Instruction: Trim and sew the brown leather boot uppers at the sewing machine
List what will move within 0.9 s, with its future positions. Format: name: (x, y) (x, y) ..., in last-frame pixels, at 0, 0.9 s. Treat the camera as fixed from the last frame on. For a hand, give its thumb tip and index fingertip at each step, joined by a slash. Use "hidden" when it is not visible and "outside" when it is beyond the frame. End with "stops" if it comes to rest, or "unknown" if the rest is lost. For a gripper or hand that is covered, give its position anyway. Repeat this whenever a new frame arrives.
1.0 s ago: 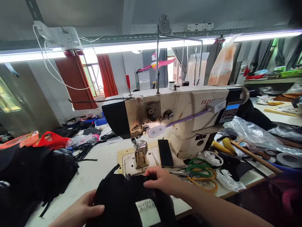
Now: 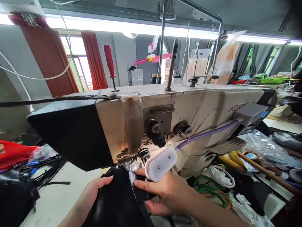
right hand: (150, 203)/(137, 186) (146, 195)/(135, 181)

